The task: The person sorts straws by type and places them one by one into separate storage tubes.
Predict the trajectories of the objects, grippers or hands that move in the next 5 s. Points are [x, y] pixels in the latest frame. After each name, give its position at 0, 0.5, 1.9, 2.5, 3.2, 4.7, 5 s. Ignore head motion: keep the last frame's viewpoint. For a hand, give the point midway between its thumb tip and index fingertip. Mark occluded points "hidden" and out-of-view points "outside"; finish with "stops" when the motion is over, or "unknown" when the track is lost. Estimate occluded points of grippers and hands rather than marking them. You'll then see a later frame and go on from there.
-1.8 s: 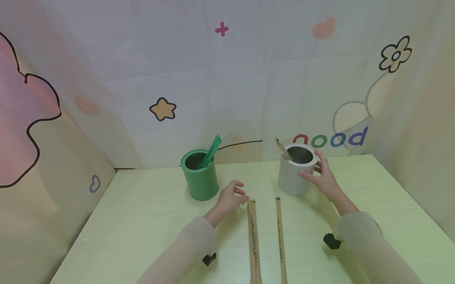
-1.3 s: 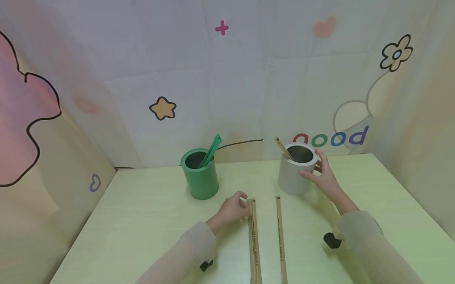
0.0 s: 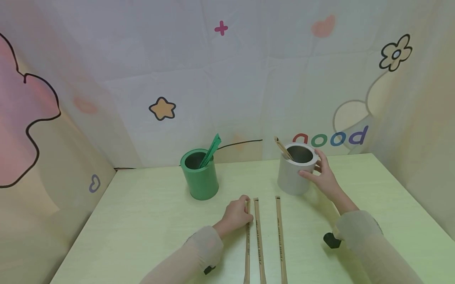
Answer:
brown paper-wrapped straw: [247, 241] [245, 239] [265, 178] [260, 142] [266, 139] [283, 149] [283, 149]
left hand: [251, 203] [247, 200] [251, 153] [249, 133] [252, 131] [268, 146] [264, 149]

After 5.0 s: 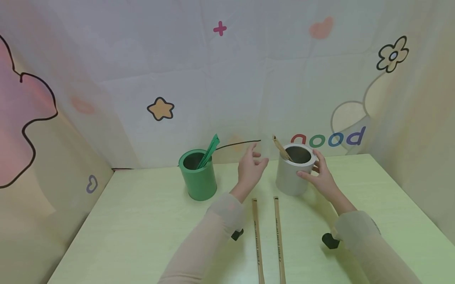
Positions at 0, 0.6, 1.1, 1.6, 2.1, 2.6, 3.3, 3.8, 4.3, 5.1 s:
brown paper-wrapped straw: [258, 242] [258, 242] [258, 242] [258, 242] [258, 242] [257, 242] [250, 241] [247, 238] [256, 225] [263, 157]
left hand: [262, 149] [258, 169] [256, 185] [256, 195] [258, 200] [258, 204] [257, 208] [257, 203] [265, 190] [248, 136]

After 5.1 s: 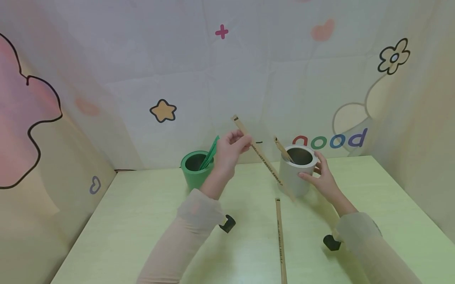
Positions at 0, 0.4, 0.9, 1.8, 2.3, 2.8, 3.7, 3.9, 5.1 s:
brown paper-wrapped straw: [264, 159] [263, 139] [271, 141] [281, 150] [284, 152] [285, 152] [285, 152] [285, 152] hidden
left hand: [250, 137] [246, 128] [257, 132] [276, 145] [281, 150] [278, 161] [277, 190] [278, 195] [279, 205]

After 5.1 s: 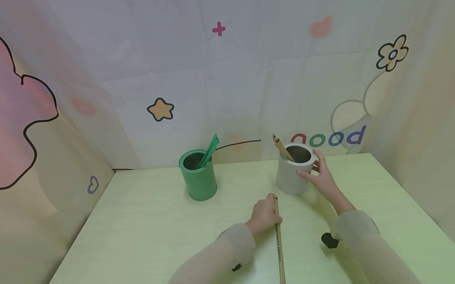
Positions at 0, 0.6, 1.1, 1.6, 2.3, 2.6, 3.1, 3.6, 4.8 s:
brown paper-wrapped straw: [279, 241] [276, 241] [273, 235] [285, 219] [276, 151] [266, 139] [262, 136] [271, 142] [283, 149]
left hand: [277, 204] [277, 206] [276, 204] [280, 194] [268, 140] [254, 128] [253, 130] [265, 135] unknown

